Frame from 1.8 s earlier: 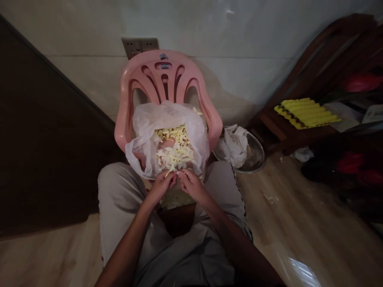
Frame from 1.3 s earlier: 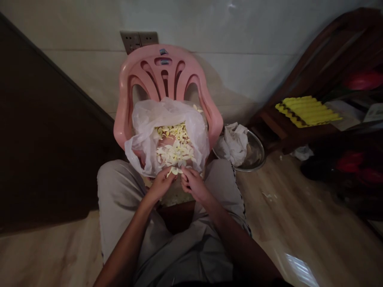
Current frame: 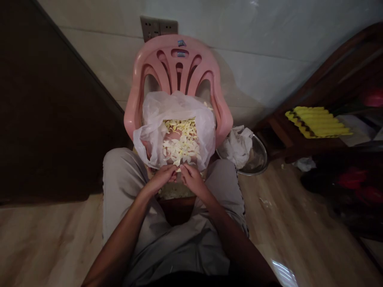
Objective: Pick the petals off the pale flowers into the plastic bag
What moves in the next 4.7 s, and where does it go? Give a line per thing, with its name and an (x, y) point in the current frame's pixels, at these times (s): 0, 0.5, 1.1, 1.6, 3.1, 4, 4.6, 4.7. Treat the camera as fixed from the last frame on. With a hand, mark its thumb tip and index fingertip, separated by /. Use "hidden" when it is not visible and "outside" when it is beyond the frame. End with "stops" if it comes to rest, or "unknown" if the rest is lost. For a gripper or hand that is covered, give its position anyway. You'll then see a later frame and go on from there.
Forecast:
pale cream flower: (178, 168) (180, 165) (180, 163) (180, 166) (183, 163) (181, 164) (180, 161) (181, 161)
left hand: (180, 168)/(175, 174) (182, 165)/(179, 172) (182, 159)/(179, 167) (179, 157)/(176, 167) (183, 159)/(180, 167) stops
right hand: (180, 167)/(181, 174) (183, 162)/(184, 171) (187, 159)/(184, 171) (184, 161)/(181, 173) (185, 162)/(183, 169) (183, 164)/(180, 168) (181, 165)/(180, 164) (181, 165)/(180, 164)

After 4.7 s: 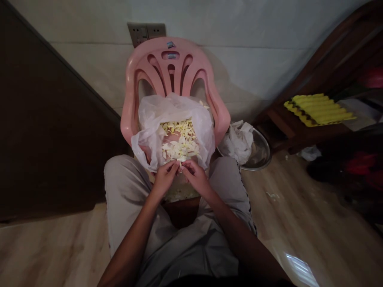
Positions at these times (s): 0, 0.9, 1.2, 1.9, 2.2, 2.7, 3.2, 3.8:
pale cream flower: (181, 163) (181, 166) (182, 165) (185, 162) (196, 155) (186, 159) (186, 162) (185, 163)
left hand: (180, 162)/(182, 168) (181, 161)/(180, 172) (181, 161)/(181, 170) (184, 167)/(187, 168) (173, 160)/(176, 164) (183, 162)/(184, 168) (186, 168)/(188, 166) (184, 170)/(187, 170)
right hand: (181, 167)/(181, 166) (183, 166)/(181, 166) (183, 164)/(182, 166) (185, 165)/(185, 168) (196, 158)/(196, 161) (188, 162)/(187, 165) (188, 164)/(188, 167) (186, 167)/(188, 171)

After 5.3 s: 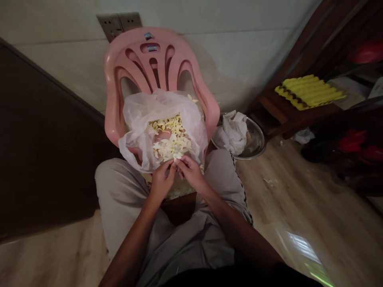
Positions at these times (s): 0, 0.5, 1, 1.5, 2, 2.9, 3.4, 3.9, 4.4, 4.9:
left hand: (175, 164)/(178, 160) (174, 166)/(177, 163) (158, 159)/(160, 161) (174, 163)/(176, 163) (174, 163)/(176, 164) (174, 162)/(177, 163) (173, 163)/(176, 163) (175, 163)/(177, 163) stops

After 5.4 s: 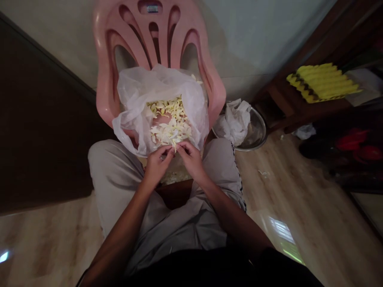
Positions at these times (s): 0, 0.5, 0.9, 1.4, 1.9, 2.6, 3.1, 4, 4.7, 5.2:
pale cream flower: (175, 144) (175, 144) (174, 145) (172, 147) (185, 140) (176, 146) stops
left hand: (174, 150)/(176, 147) (174, 150)/(176, 147) (174, 152)/(176, 149) (171, 152)/(173, 155) (156, 147)/(160, 152) (174, 150)/(173, 154) (174, 152)/(173, 156) (176, 148)/(177, 145) (174, 149)/(180, 150) (173, 148)/(178, 150)
right hand: (177, 146)/(175, 147) (178, 146)/(176, 148) (176, 147)/(175, 150) (173, 149)/(172, 153) (185, 140)/(185, 144) (177, 146)/(178, 151) (177, 148)/(178, 153) (179, 145)/(179, 149) stops

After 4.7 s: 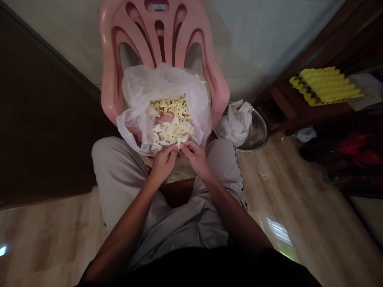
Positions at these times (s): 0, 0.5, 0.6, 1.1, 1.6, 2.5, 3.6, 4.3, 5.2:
left hand: (178, 148)/(183, 149) (177, 147)/(182, 149) (178, 147)/(182, 150) (160, 140)/(165, 145) (180, 147)/(182, 144) (178, 148)/(180, 150) (179, 148)/(182, 153) (178, 149)/(179, 157) (174, 148)/(177, 153)

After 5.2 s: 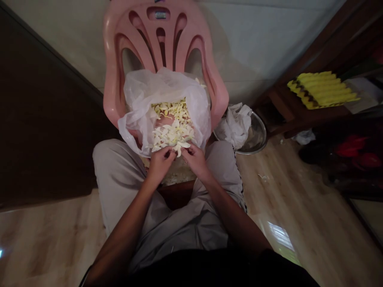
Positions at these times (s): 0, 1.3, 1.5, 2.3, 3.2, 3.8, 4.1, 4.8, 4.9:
left hand: (174, 151)/(177, 155) (176, 149)/(180, 148) (177, 150)/(180, 147) (175, 153)/(179, 151) (175, 150)/(178, 151) (174, 149)/(176, 152) (160, 142)/(164, 146) (176, 149)/(180, 148) (177, 149)/(180, 149)
right hand: (181, 147)/(183, 152) (179, 146)/(178, 150) (180, 146)/(179, 150) (177, 150)/(177, 154) (176, 150)/(176, 152) (176, 150)/(175, 152) (185, 145)/(186, 148) (179, 148)/(179, 150) (179, 148)/(180, 152)

